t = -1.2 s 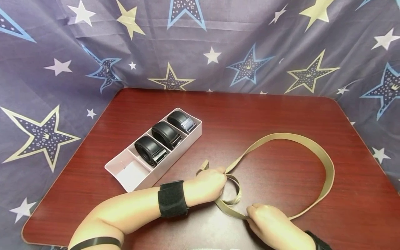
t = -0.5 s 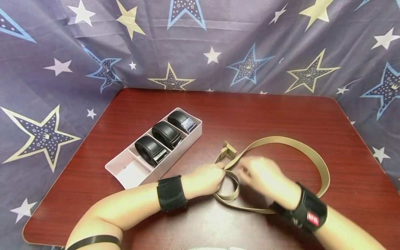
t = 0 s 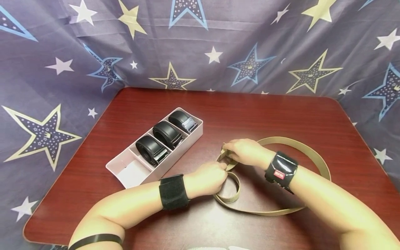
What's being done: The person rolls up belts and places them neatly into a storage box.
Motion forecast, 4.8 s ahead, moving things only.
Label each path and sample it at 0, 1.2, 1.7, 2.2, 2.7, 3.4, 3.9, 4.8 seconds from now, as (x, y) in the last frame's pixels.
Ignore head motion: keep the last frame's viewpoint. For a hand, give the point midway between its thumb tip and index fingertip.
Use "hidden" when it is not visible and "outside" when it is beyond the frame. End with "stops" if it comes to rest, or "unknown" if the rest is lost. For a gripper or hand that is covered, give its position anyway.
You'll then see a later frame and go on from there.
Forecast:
tan canvas belt: (269, 176) (263, 183) (246, 186) (245, 187) (246, 189) (236, 191) (233, 189) (230, 186)
left hand: (211, 180) (208, 178) (203, 176) (202, 174) (211, 182) (210, 183) (214, 184) (222, 194)
right hand: (219, 153) (243, 148) (269, 155) (270, 170) (270, 179) (263, 203) (253, 211) (238, 210)

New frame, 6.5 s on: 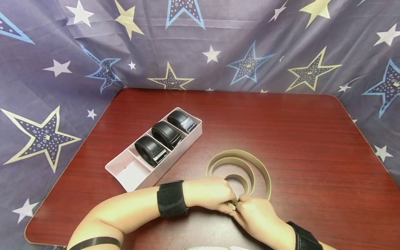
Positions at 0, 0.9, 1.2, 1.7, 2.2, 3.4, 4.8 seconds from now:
tan canvas belt: (239, 180) (243, 184) (243, 186) (242, 185) (243, 185) (239, 187) (245, 194)
right hand: (228, 213) (231, 213) (244, 219) (229, 216) (245, 214) (208, 153) (247, 173)

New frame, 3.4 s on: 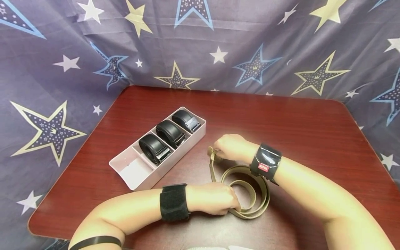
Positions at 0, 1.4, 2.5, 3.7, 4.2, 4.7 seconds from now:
tan canvas belt: (242, 189) (249, 196) (238, 190) (236, 186) stops
left hand: (224, 208) (228, 206) (228, 193) (227, 203) (226, 202) (227, 200)
right hand: (212, 154) (251, 175) (244, 210) (236, 207) (241, 200) (236, 201)

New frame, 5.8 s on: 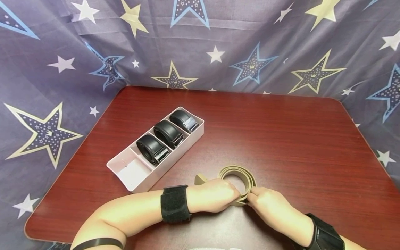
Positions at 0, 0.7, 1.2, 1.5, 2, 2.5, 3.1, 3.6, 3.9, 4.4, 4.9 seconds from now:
tan canvas belt: (237, 184) (237, 188) (238, 190) (238, 190) (238, 190) (238, 189) (238, 190) (238, 192) stops
left hand: (222, 199) (223, 202) (224, 203) (223, 203) (223, 204) (222, 204) (224, 202) (221, 203) (221, 202) (220, 208) (219, 208)
right hand: (240, 202) (228, 177) (194, 169) (190, 174) (204, 168) unknown

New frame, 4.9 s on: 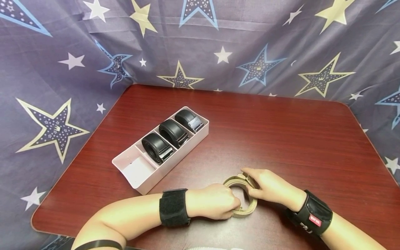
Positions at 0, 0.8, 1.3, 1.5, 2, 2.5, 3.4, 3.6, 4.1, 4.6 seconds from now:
tan canvas belt: (241, 195) (241, 196) (240, 197) (241, 195) (240, 193) (237, 195) (188, 188) (173, 186) (138, 175) (133, 167)
left hand: (222, 208) (226, 208) (223, 210) (228, 205) (223, 184) (218, 189) (176, 178) (159, 175) (127, 166) (118, 159)
right hand: (237, 177) (235, 184) (236, 183) (238, 182) (239, 180) (236, 182) (205, 202) (193, 205) (163, 198) (152, 193)

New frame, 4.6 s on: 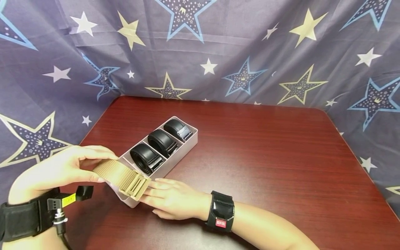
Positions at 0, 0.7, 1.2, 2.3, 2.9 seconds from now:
left hand: (106, 170) (106, 165) (106, 161) (111, 167) (112, 171)
right hand: (141, 203) (141, 192) (138, 196) (136, 202) (136, 203)

